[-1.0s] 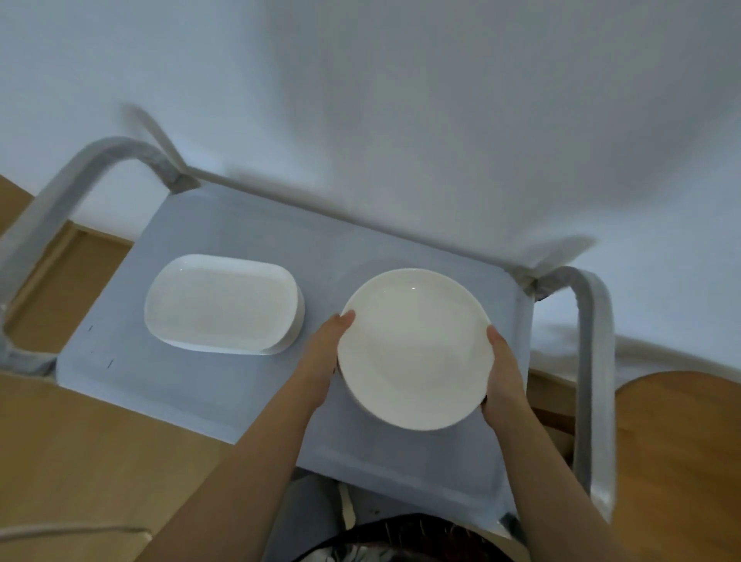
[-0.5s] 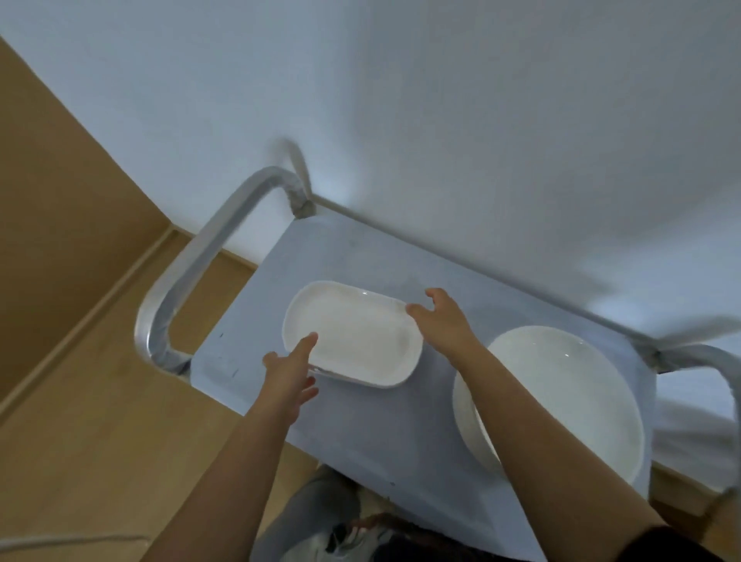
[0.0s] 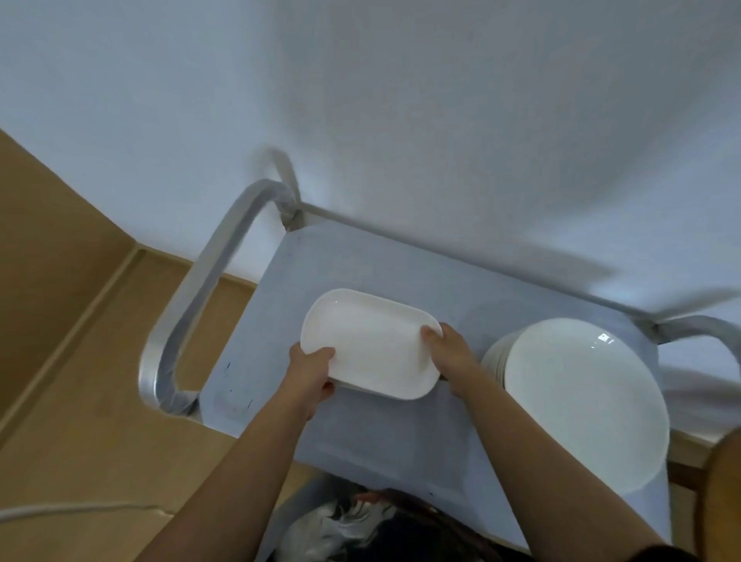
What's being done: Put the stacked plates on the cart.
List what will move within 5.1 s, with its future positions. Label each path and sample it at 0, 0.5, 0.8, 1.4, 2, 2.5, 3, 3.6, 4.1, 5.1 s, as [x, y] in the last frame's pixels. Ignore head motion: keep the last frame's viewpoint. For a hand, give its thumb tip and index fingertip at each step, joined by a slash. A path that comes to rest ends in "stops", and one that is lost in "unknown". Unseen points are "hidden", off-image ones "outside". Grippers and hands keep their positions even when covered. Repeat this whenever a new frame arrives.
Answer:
stack of oblong white plates: [372, 344] [349, 320] stops
left hand: [332, 349]/[315, 342] [501, 359]/[486, 319] outside outside outside outside outside outside outside outside
right hand: [427, 326]/[423, 327] [567, 360]/[575, 331] outside outside outside outside outside outside outside outside

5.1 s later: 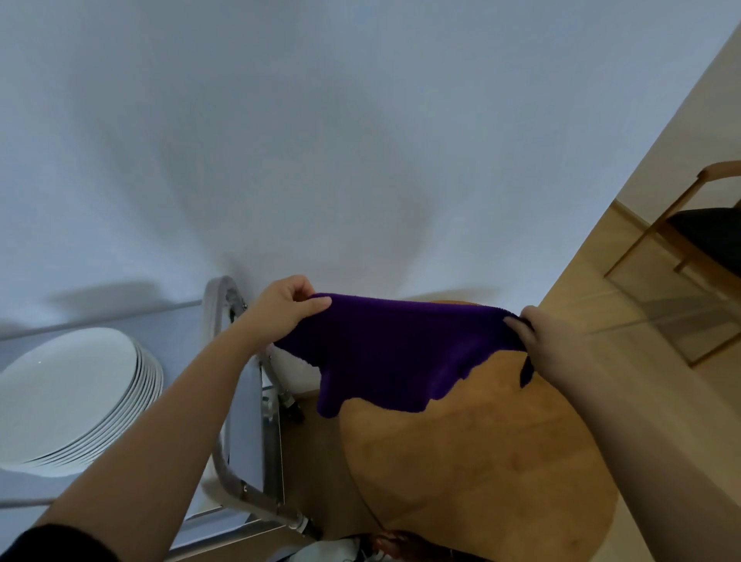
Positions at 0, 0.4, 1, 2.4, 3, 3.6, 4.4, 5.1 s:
purple cloth: [399, 351] [404, 370] [390, 366] [381, 306] [384, 361] [369, 359] [316, 368] [175, 360]
left hand: [327, 296]/[315, 304] [390, 299]/[387, 312] [405, 347]/[408, 339] [361, 242]/[360, 274] [299, 257]/[330, 282] [327, 337]/[322, 326] [267, 392]/[257, 366] [157, 393]/[168, 417]
right hand: [509, 315]/[524, 337] [429, 318]/[418, 325] [402, 326]/[394, 328] [435, 228]/[429, 211] [387, 304]/[367, 301] [386, 313]/[377, 317] [340, 300]/[344, 305] [130, 312]/[150, 307]

